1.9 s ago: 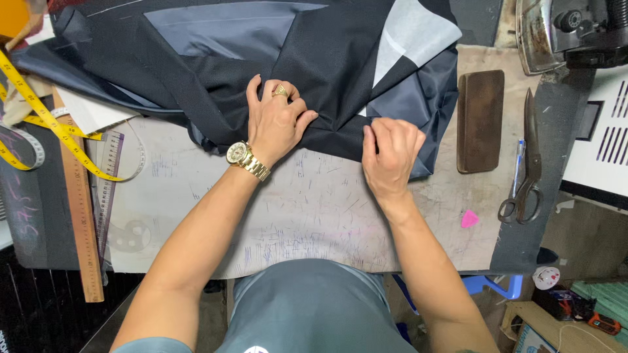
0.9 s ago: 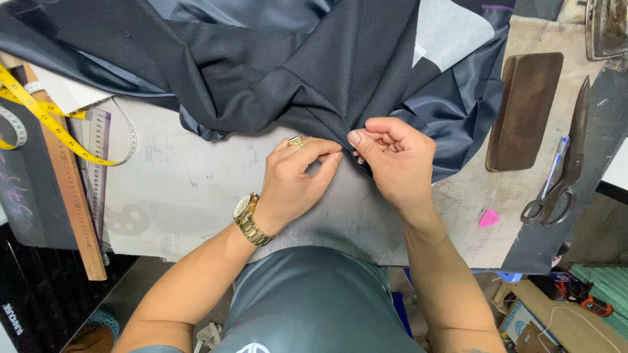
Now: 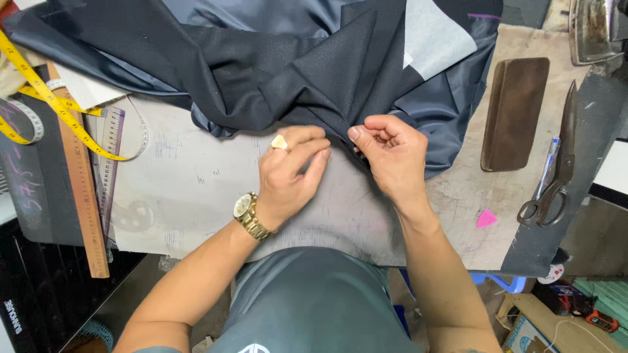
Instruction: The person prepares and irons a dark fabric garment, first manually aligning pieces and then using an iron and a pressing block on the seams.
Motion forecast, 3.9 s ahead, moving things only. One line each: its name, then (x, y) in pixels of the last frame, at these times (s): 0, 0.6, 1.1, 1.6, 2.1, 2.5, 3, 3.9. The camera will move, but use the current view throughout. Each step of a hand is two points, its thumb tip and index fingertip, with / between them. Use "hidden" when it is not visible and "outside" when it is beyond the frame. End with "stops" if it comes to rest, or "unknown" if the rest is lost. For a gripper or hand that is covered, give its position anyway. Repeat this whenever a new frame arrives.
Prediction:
dark jacket with satin lining: (294, 64) (283, 78) (291, 128) (296, 131) (297, 127) (295, 121) (295, 92) (299, 86)
left hand: (324, 146)/(332, 145) (314, 200)/(324, 193) (314, 228)/(314, 221) (318, 196)/(324, 187) (295, 241)/(298, 207) (243, 90)/(239, 65) (321, 136)/(325, 135) (332, 136)/(336, 146)
right hand: (354, 131)/(364, 123) (388, 162)/(432, 142) (339, 244)/(361, 223) (355, 205)/(362, 200) (376, 228)/(375, 212) (431, 161)/(430, 156) (354, 136)/(362, 128) (344, 147)/(359, 150)

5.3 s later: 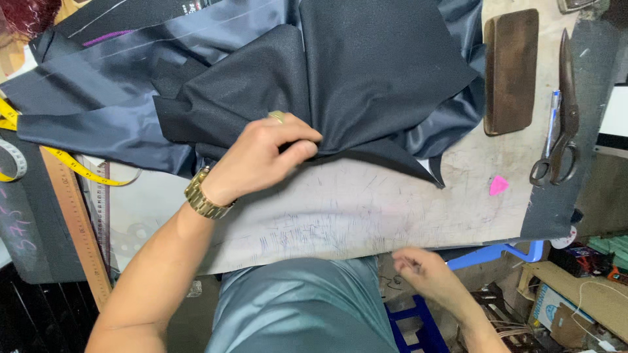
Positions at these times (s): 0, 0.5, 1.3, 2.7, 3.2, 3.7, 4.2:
dark jacket with satin lining: (285, 83) (293, 86) (278, 70) (305, 144) (305, 145) (298, 138) (302, 130)
left hand: (315, 145)/(319, 140) (255, 82)/(246, 79) (272, 229)/(275, 220) (310, 220)/(307, 207) (280, 197)/(282, 185) (294, 228)/(291, 214) (237, 284)/(232, 276)
right hand: (397, 267)/(389, 260) (378, 210)/(384, 200) (408, 32)/(446, 2) (357, 217)/(370, 195) (387, 186)/(393, 179) (391, 186)/(408, 170) (372, 193)/(379, 180)

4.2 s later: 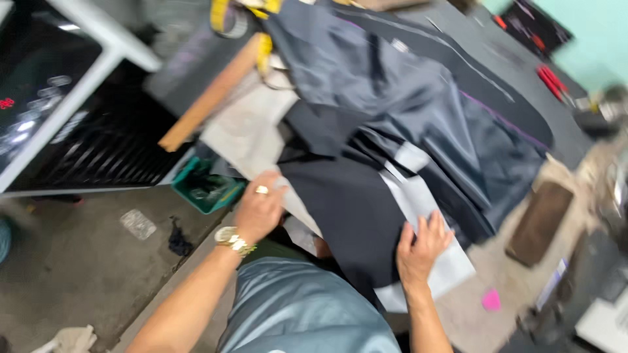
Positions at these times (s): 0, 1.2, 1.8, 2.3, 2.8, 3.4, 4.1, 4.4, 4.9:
dark jacket with satin lining: (392, 152) (373, 129) stops
bundle of white and grey clothes: hidden outside outside outside (171, 132) (36, 275) outside outside outside
grey tailor's pressing ham: hidden outside outside outside (243, 196) (122, 282) outside outside outside
left hand: (281, 196)/(286, 187) outside unknown
right hand: (406, 225)/(419, 218) outside outside outside (220, 195)/(236, 155) (107, 260)/(116, 242) outside outside outside

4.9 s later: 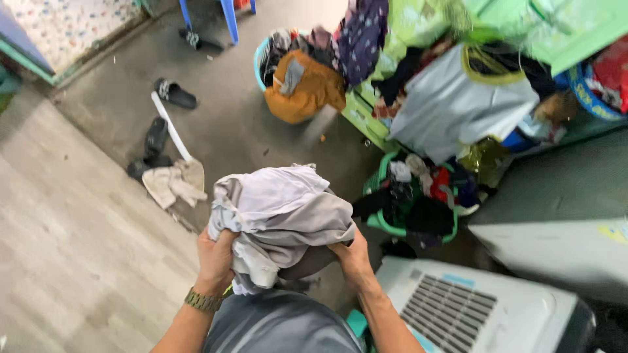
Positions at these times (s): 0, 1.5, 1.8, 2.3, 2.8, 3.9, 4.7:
bundle of white and grey clothes: (278, 221) (460, 250) (460, 250) hidden hidden hidden hidden
grey tailor's pressing ham: (309, 261) (434, 314) outside outside outside outside outside
left hand: (240, 229)/(238, 221) (353, 209)/(356, 196) (388, 276)/(387, 279) (467, 337)/(454, 334) outside outside outside
right hand: (326, 242)/(334, 220) (449, 337)/(462, 326) outside outside outside outside outside

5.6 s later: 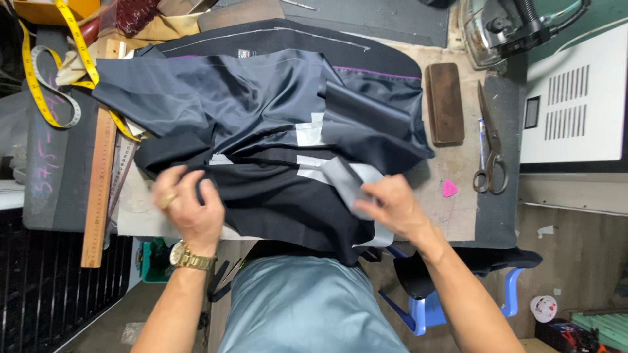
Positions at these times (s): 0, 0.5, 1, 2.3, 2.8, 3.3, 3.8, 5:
dark jacket with satin lining: (289, 142) (294, 142) (305, 124) (286, 133) (289, 134) (290, 135) (290, 136) (285, 133)
left hand: (210, 179)/(203, 171) (279, 91)/(278, 95) (333, 181)/(335, 166) (286, 199)/(287, 186) (298, 193)/(300, 186) (338, 217)/(336, 223) (358, 224)/(355, 238) (298, 193)/(300, 184)
right hand: (357, 202)/(364, 186) (390, 119)/(391, 114) (353, 217)/(355, 199) (364, 226)/(370, 218) (376, 217)/(388, 205) (384, 196)/(380, 192) (375, 184)/(370, 173) (373, 189)/(374, 185)

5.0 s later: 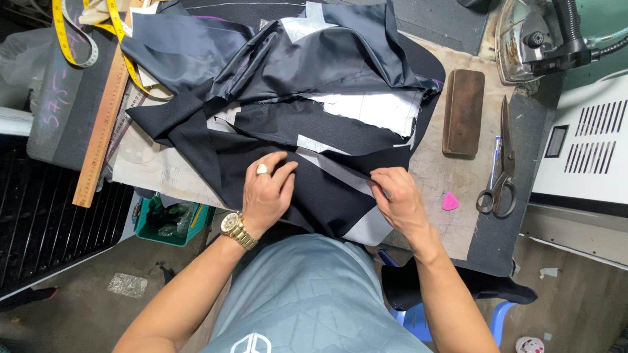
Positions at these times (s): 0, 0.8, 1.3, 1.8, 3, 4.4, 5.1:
dark jacket with satin lining: (289, 108) (304, 109) (303, 105) (301, 107) (289, 116) (300, 119) (302, 119)
left hand: (291, 172)/(295, 164) (325, 156)/(329, 146) (318, 158)/(321, 143) (322, 166)/(324, 149) (262, 184)/(255, 166) (315, 166)/(316, 153) (308, 165)/(312, 152)
right hand: (370, 184)/(371, 180) (368, 199)/(384, 186) (360, 206)/(383, 180) (404, 169)/(407, 164) (361, 124)/(360, 122) (343, 167)/(342, 171) (365, 181)/(361, 174)

